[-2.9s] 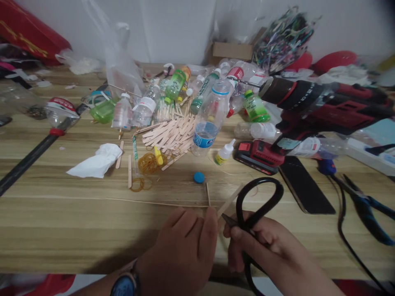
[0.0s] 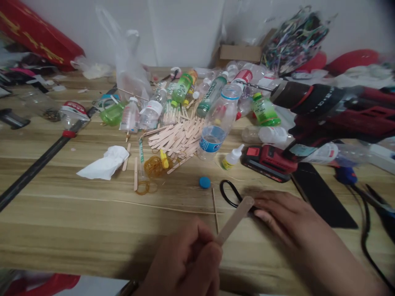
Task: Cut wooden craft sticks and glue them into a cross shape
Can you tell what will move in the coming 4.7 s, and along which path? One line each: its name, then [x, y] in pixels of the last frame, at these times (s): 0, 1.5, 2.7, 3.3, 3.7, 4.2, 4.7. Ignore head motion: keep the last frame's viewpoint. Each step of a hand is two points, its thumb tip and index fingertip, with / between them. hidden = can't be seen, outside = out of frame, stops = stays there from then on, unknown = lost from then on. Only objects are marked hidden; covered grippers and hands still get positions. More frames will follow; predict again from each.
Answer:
black-handled scissors: [242, 203] [267, 217] stops
wooden craft stick with a hole: [228, 227] [253, 219] [247, 235] [245, 246] [244, 249] [236, 234] [235, 232]
wooden craft stick: [215, 210] [258, 244] [246, 260] [245, 278] [247, 287] [241, 267] [233, 257]
long thin bamboo skewer: [165, 208] [152, 261] [158, 268] [153, 269] [150, 269] [146, 270] [144, 271]
left hand: [232, 241]/[216, 259] [234, 247]/[238, 237] [228, 247]/[234, 261] [231, 259]/[234, 295] [235, 265]/outside [220, 260]/[229, 275] [222, 250]/[224, 277]
right hand: [254, 214]/[245, 205] [253, 236]/[238, 229] [255, 254]/[243, 238] [260, 273]/[246, 250] [266, 279]/[243, 252] [259, 266]/[239, 248] [259, 255]/[237, 242]

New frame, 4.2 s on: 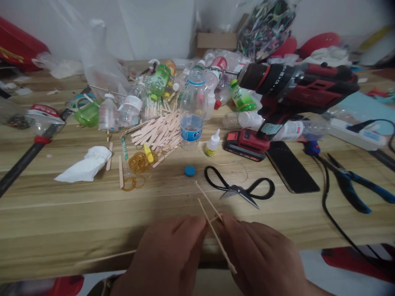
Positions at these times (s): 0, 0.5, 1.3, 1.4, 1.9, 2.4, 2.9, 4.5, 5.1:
wooden craft stick with a hole: [214, 209] [211, 207] [212, 206] [213, 203] [215, 206] [213, 207] [193, 234] [216, 267] [211, 259]
wooden craft stick: [216, 234] [208, 226] [213, 230] [215, 231] [216, 233] [211, 233] [218, 238] [221, 272] [216, 266]
long thin bamboo skewer: [131, 252] [128, 253] [124, 253] [123, 253] [126, 254] hidden hidden [115, 274] [118, 266]
left hand: [200, 232]/[209, 244] [201, 223]/[203, 246] [203, 220]/[202, 247] [201, 225]/[206, 241] [204, 224]/[209, 240] [206, 219]/[211, 248] [195, 238]/[204, 255] [182, 285]/[198, 295] [177, 270]/[196, 280]
right hand: [233, 230]/[217, 220] [230, 221]/[213, 215] [229, 226]/[211, 217] [230, 224]/[211, 216] [232, 224]/[217, 215] [232, 224]/[216, 220] [232, 222]/[227, 232] [226, 255]/[220, 274] [233, 250]/[218, 266]

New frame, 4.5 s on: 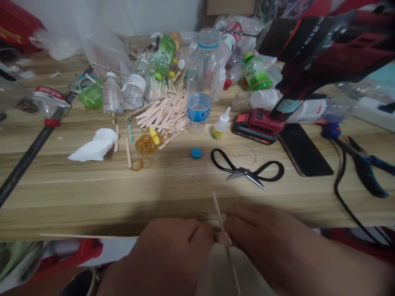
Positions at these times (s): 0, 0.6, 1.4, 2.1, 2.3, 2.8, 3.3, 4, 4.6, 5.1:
wooden craft stick with a hole: [221, 237] [216, 230] [206, 219] [210, 192] [210, 191] [210, 201] [213, 204] [212, 207] [210, 214] [282, 179]
wooden craft stick: [225, 241] [221, 236] [218, 228] [209, 217] [208, 216] [207, 223] [210, 225] [207, 226] [206, 240] [178, 211]
long thin bamboo skewer: [128, 238] [130, 232] [130, 229] hidden hidden hidden [125, 250] [121, 251] [117, 251] [139, 196]
left hand: [189, 249]/[203, 259] [185, 237]/[202, 246] [194, 221]/[204, 245] [205, 199]/[213, 213] [203, 199]/[217, 202] [198, 203]/[210, 212] [192, 214]/[205, 224] [192, 216]/[200, 231] [195, 227]/[209, 245] [161, 201]/[170, 212]
right hand: [231, 227]/[225, 242] [237, 223]/[222, 236] [222, 216]/[216, 228] [213, 203]/[208, 215] [212, 204]/[205, 215] [216, 206]/[219, 229] [226, 205]/[226, 232] [223, 211]/[219, 237] [213, 216]/[205, 234] [272, 180]/[261, 193]

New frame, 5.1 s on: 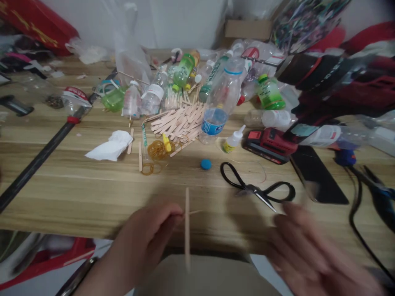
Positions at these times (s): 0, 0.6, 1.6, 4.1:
black-handled scissors: [254, 188] [254, 188] [276, 212] [267, 236]
wooden craft stick with a hole: [298, 207] [237, 205] [218, 188] [240, 188]
wooden craft stick: [188, 225] [195, 179] stops
long thin bamboo skewer: [152, 203] [162, 173] stops
left hand: [171, 213]/[178, 225] [203, 193]/[211, 191] [213, 202]/[218, 213] [216, 215]/[229, 201]
right hand: [288, 207]/[276, 218] [241, 199]/[236, 199] [268, 218]/[279, 223] [252, 215]/[237, 205]

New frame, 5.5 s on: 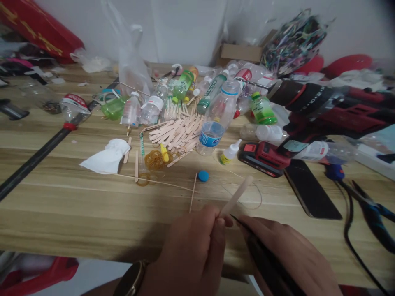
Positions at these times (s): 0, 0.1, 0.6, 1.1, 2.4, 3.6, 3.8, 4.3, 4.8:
black-handled scissors: [259, 249] [257, 247] [258, 244] [251, 244] [262, 233] [260, 222] [260, 226] [246, 202] [256, 194]
wooden craft stick with a hole: [231, 203] [230, 202] [232, 200] [226, 201] [230, 193] [225, 191] [225, 192] [207, 180] [226, 201]
left hand: [216, 220]/[228, 238] [215, 220]/[226, 236] [212, 221]/[223, 216] [205, 225]/[218, 220] [206, 208]/[216, 216] [208, 207]/[212, 218] [210, 208]/[217, 220] [193, 186]/[198, 198] [217, 210]/[221, 227]
right hand: [250, 243]/[234, 220] [255, 244]/[235, 216] [246, 234]/[230, 218] [243, 228]/[226, 221] [239, 217]/[226, 212] [235, 222]/[225, 213] [236, 220]/[226, 210] [241, 214]/[241, 223] [257, 198]/[254, 194]

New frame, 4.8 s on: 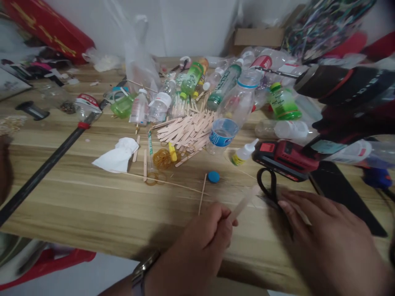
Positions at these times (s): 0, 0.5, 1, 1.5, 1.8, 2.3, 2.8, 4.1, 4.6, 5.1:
black-handled scissors: [275, 201] [290, 212] stops
wooden craft stick with a hole: [239, 209] [268, 180] [251, 185] [246, 179] [248, 178] [249, 185] [254, 195] [268, 247] [265, 253] [258, 239]
wooden craft stick: [202, 194] [201, 195] [223, 193] [241, 194] [244, 196] [248, 201] [256, 212] [259, 278] [256, 270] [252, 263]
long thin bamboo skewer: [168, 183] [158, 180] [153, 192] [162, 199] [166, 200] [181, 194] [195, 199] hidden hidden hidden
left hand: [228, 218]/[233, 237] [193, 197]/[200, 197] [204, 191]/[211, 199] [220, 190]/[226, 201] [222, 191]/[228, 202] [230, 194]/[233, 208] [239, 200]/[244, 216] [221, 242]/[245, 260] unknown
right hand: [275, 206]/[271, 200] [258, 187]/[240, 184] [252, 184]/[236, 192] [247, 182]/[248, 204] [251, 182]/[250, 203] [249, 191]/[249, 204] [258, 199]/[257, 214] [264, 255]/[255, 272] [265, 257]/[243, 261] [253, 245]/[249, 265]

